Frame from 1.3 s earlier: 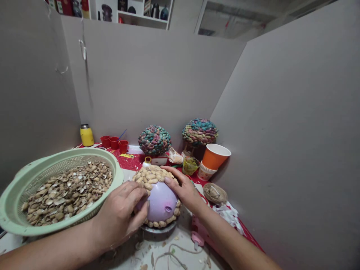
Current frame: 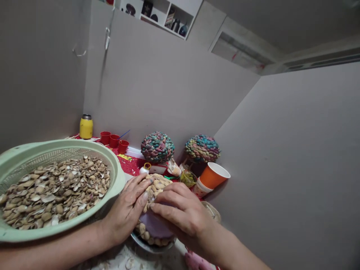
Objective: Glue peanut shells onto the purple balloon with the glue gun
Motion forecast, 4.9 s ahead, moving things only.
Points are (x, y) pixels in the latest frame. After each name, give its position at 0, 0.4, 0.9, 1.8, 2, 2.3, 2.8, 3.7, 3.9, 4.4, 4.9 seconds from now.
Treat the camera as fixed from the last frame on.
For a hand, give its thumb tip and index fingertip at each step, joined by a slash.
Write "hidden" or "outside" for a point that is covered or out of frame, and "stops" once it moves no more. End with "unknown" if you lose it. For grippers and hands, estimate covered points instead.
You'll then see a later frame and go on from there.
left hand: (146, 194)/(153, 182) (147, 194)/(154, 181) (147, 202)/(150, 180) (148, 207)/(153, 182) (148, 206)/(153, 182) (149, 206)/(153, 183) (146, 204)/(152, 184) (143, 203)/(152, 185) (143, 205)/(152, 186) (141, 205)/(152, 185) (145, 204)/(153, 185)
right hand: (159, 213)/(150, 212) (160, 212)/(151, 211) (178, 202)/(172, 192) (164, 202)/(161, 178) (163, 202)/(161, 179) (158, 205)/(159, 178) (164, 206)/(161, 186) (160, 211)/(154, 211) (159, 212)/(154, 211) (158, 211)/(155, 215) (157, 210)/(155, 218)

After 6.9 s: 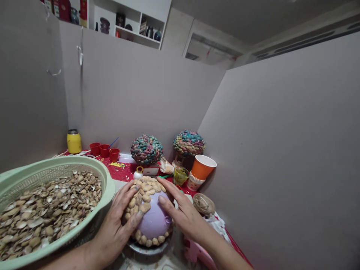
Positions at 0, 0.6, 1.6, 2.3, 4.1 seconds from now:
pink hot glue gun: (195, 251) (195, 251) (195, 251) (198, 244) hidden
left hand: (138, 210)/(138, 189) (138, 210)/(138, 189) (132, 234)/(133, 203) outside unknown
right hand: (159, 197)/(157, 179) (158, 199)/(156, 180) (204, 248)/(199, 233) (203, 251)/(198, 241) unknown

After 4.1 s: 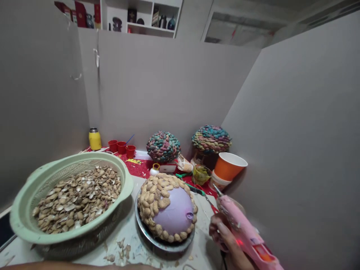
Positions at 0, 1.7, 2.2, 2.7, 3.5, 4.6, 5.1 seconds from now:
pink hot glue gun: hidden hidden (237, 231) (244, 231) (258, 232) (254, 230) (250, 230)

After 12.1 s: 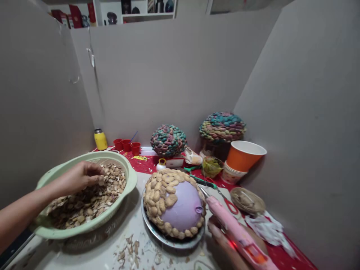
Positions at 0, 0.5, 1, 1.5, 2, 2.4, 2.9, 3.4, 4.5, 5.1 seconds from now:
pink hot glue gun: (235, 229) (244, 236) (256, 245) (271, 257) outside outside outside outside (274, 261) outside
peanut shell half: hidden (108, 174) (175, 235) (222, 256) (221, 260) (219, 260) (215, 260) hidden (217, 262) outside
left hand: (106, 181)/(105, 181) (110, 176)/(110, 174) (167, 238)/(161, 208) (205, 264)/(207, 237) (220, 257)/(204, 243) (222, 263)/(204, 245) (220, 262)/(207, 232) (212, 264)/(207, 243) (215, 261)/(196, 237) outside/(210, 253)

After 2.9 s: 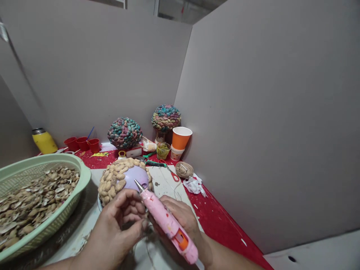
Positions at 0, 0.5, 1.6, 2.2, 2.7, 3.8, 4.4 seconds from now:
pink hot glue gun: (166, 222) (166, 230) (179, 204) (178, 211) (173, 228) (173, 204) (177, 208)
peanut shell half: (148, 221) hidden (144, 221) (152, 229) (153, 235) (153, 238) (151, 227)
left hand: (151, 220)/(144, 203) (147, 225)/(144, 211) (142, 221)/(132, 209) (151, 230)/(143, 217) (153, 233)/(148, 220) (153, 238)/(144, 223) (150, 225)/(140, 210)
right hand: (156, 221)/(161, 226) (159, 235)/(161, 235) (163, 219)/(159, 228) (159, 223)/(156, 224) (153, 242)/(171, 234) (158, 220)/(154, 223) (160, 219)/(159, 229)

